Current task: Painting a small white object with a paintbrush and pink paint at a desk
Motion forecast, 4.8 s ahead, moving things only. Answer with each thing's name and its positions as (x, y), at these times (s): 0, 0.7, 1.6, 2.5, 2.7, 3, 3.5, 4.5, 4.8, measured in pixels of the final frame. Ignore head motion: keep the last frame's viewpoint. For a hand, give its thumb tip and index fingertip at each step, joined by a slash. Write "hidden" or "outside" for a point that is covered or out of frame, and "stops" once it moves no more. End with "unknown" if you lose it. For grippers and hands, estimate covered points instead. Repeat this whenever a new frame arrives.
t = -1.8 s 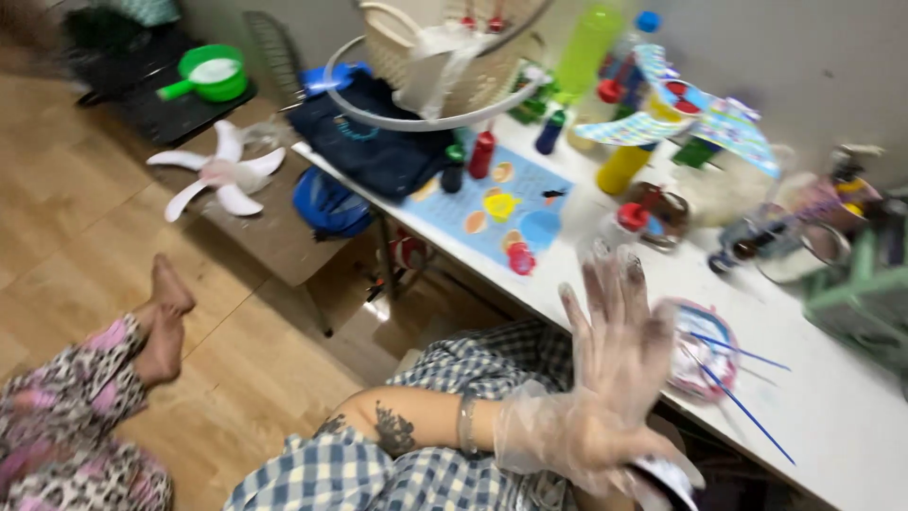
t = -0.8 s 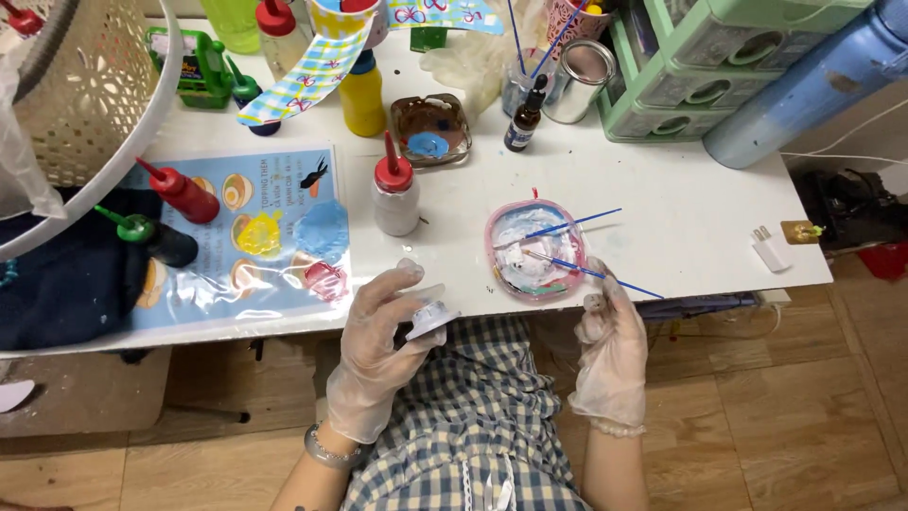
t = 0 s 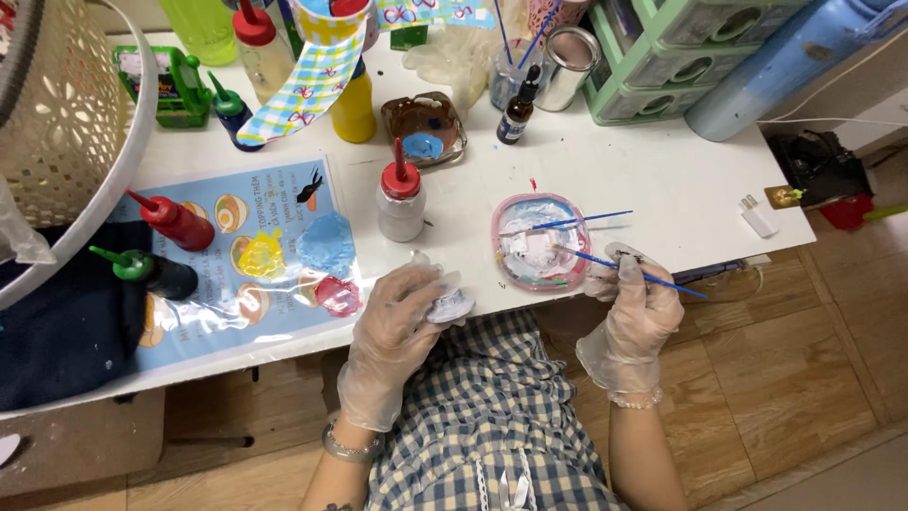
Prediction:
blue-handled paintbrush: (629, 271) (631, 285) (639, 287) (560, 362) (576, 353) (555, 358) (564, 350) (571, 336) (577, 352)
right hand: (632, 258)/(622, 263) (634, 268)/(627, 277) (636, 271)/(629, 282) (562, 357)/(560, 358) (581, 347)/(583, 344) (559, 354)/(562, 349) (566, 339)/(555, 336) (582, 328)/(578, 327) (583, 350)/(569, 348)

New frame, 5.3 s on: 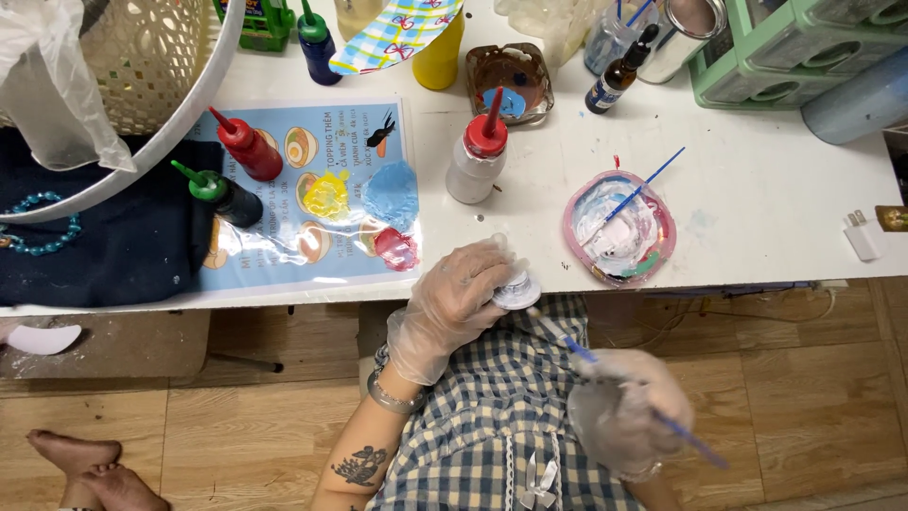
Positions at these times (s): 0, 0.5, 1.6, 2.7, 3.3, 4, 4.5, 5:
small white round plastic piece: (516, 291) (517, 291) (519, 292) (516, 294) (509, 307) stops
blue-handled paintbrush: (631, 389) (687, 271) (625, 359) (615, 338) (632, 331) (627, 336) (629, 337) (639, 344)
left hand: (519, 285)/(514, 262) (523, 299)/(513, 274) (524, 295)/(518, 265) (514, 288)/(518, 262) (511, 298)/(512, 281) (500, 293)/(507, 285) (487, 293)/(507, 285) (506, 301)/(507, 287)
right hand: (600, 403)/(586, 363) (687, 253)/(677, 264) (620, 355)/(605, 352) (619, 339)/(626, 336) (643, 326)/(625, 315) (642, 330)/(645, 332) (646, 335)/(654, 328) (653, 345)/(659, 337)

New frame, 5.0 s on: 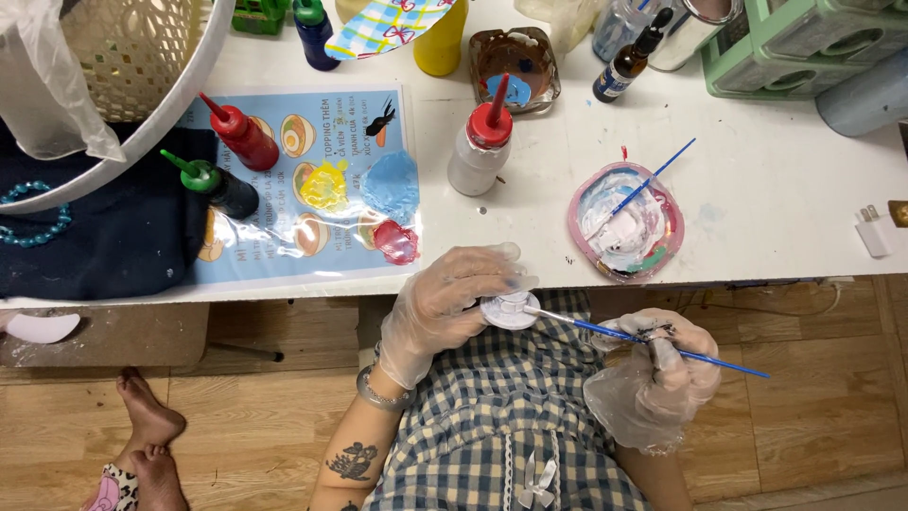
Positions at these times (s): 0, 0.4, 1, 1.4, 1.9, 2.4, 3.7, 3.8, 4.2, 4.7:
small white round plastic piece: (511, 308) (510, 308) (510, 308) (511, 308) (502, 315) (493, 316) stops
blue-handled paintbrush: (644, 342) (651, 336) (629, 341) (631, 350) (640, 336) (626, 331) (629, 314) (629, 319) (627, 313) (617, 322)
left hand: (508, 298)/(509, 284) (497, 294)/(507, 284) (501, 294)/(508, 282) (505, 296)/(508, 283) (509, 314)/(504, 290) (503, 312)/(497, 291) (498, 319)/(489, 298) (499, 319)/(490, 298) (493, 311)/(489, 293) (495, 313)/(490, 294)
right hand: (658, 344)/(665, 336) (662, 330)/(664, 335) (649, 344)/(654, 337) (644, 349)/(652, 346) (668, 332)/(668, 322) (648, 322)/(648, 318) (660, 305)/(660, 310) (658, 308)/(657, 312) (650, 301)/(623, 299) (640, 309)/(618, 310)

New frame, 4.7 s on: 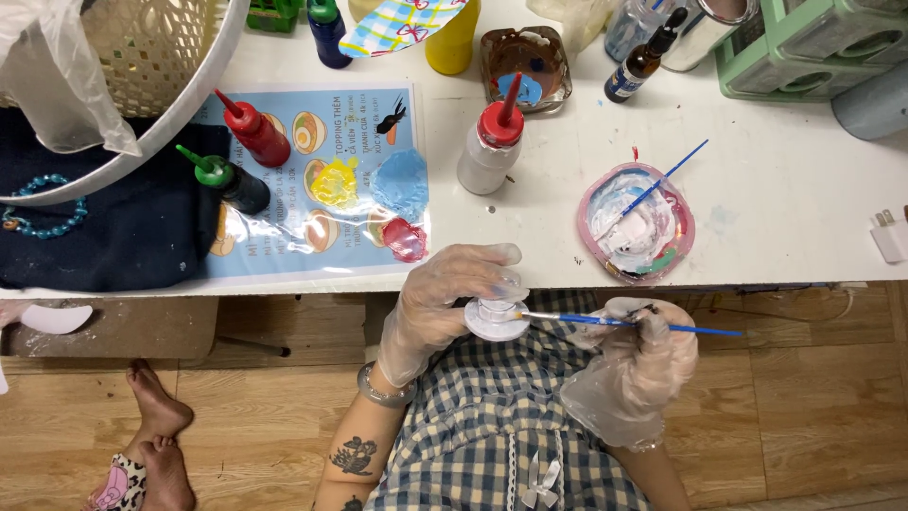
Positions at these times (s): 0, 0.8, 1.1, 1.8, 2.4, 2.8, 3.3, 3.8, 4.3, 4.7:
small white round plastic piece: (497, 317) (500, 314) (506, 309) (506, 311) (507, 311) (510, 311) (518, 302) stops
blue-handled paintbrush: (626, 324) (655, 342) (649, 361) (654, 354) (658, 354) (674, 347) (648, 350) (638, 337) (640, 331) (651, 332)
left hand: (502, 312)/(499, 293) (506, 311)/(501, 290) (508, 306)/(506, 286) (509, 309)/(507, 286) (508, 309)/(507, 286) (509, 310)/(508, 286) (525, 307)/(520, 276) stops
right hand: (650, 311)/(626, 312) (677, 331)/(655, 337) (659, 352)/(651, 349) (665, 341)/(642, 336) (669, 342)/(646, 346) (682, 333)/(661, 330) (653, 337)/(652, 343) (643, 324)/(636, 317) (642, 320)/(638, 313) (656, 322)/(651, 316)

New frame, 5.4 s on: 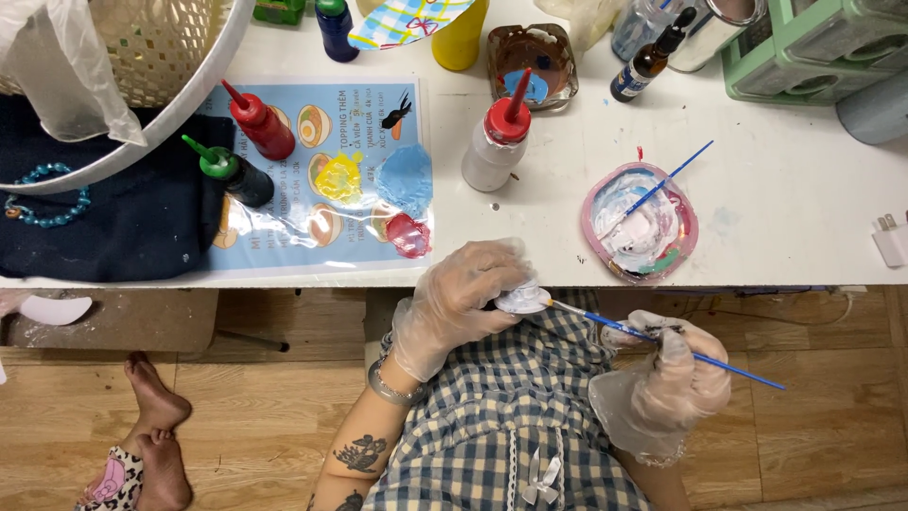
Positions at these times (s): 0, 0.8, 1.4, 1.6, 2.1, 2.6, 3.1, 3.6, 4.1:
small white round plastic piece: (524, 298) (525, 302) (524, 303) (524, 302) (524, 303) (524, 304) (523, 304) (527, 304) (493, 321)
blue-handled paintbrush: (664, 343) (636, 331) (651, 336) (633, 330) (632, 329) (638, 327) (650, 317) (666, 322) (681, 344)
left hand: (529, 301)/(526, 274) (527, 301)/(524, 282) (528, 298)/(522, 283) (531, 299)/(521, 283) (527, 296)/(521, 284) (529, 298)/(521, 284) (527, 301)/(524, 287) (534, 305)/(527, 290) (503, 346)/(499, 302)
right hand: (675, 334)/(668, 334) (636, 319)/(622, 314) (651, 325)/(648, 321) (629, 317)/(620, 317) (627, 317)/(620, 320) (637, 314)/(627, 314) (657, 305)/(654, 314) (681, 308)/(678, 315) (713, 340)/(703, 326)

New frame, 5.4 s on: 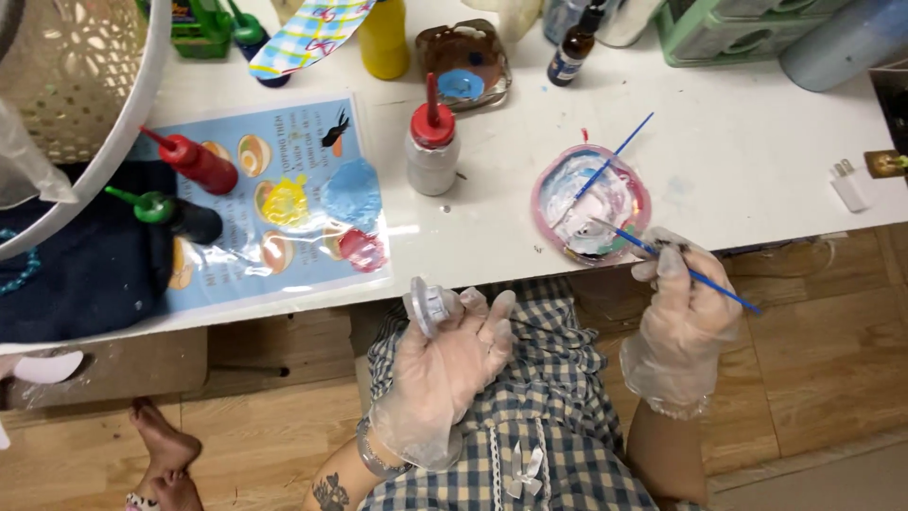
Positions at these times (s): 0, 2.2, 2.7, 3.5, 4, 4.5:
small white round plastic piece: (430, 305) (416, 327) (417, 328) (409, 315) (408, 313) (411, 330)
blue-handled paintbrush: (675, 265) hidden hidden (544, 390) (542, 390) (560, 413)
left hand: (422, 316)/(446, 303) (414, 343)/(436, 310) (415, 344)/(439, 315) (417, 335)/(426, 306) (415, 329)/(423, 300) (407, 345)/(439, 321)

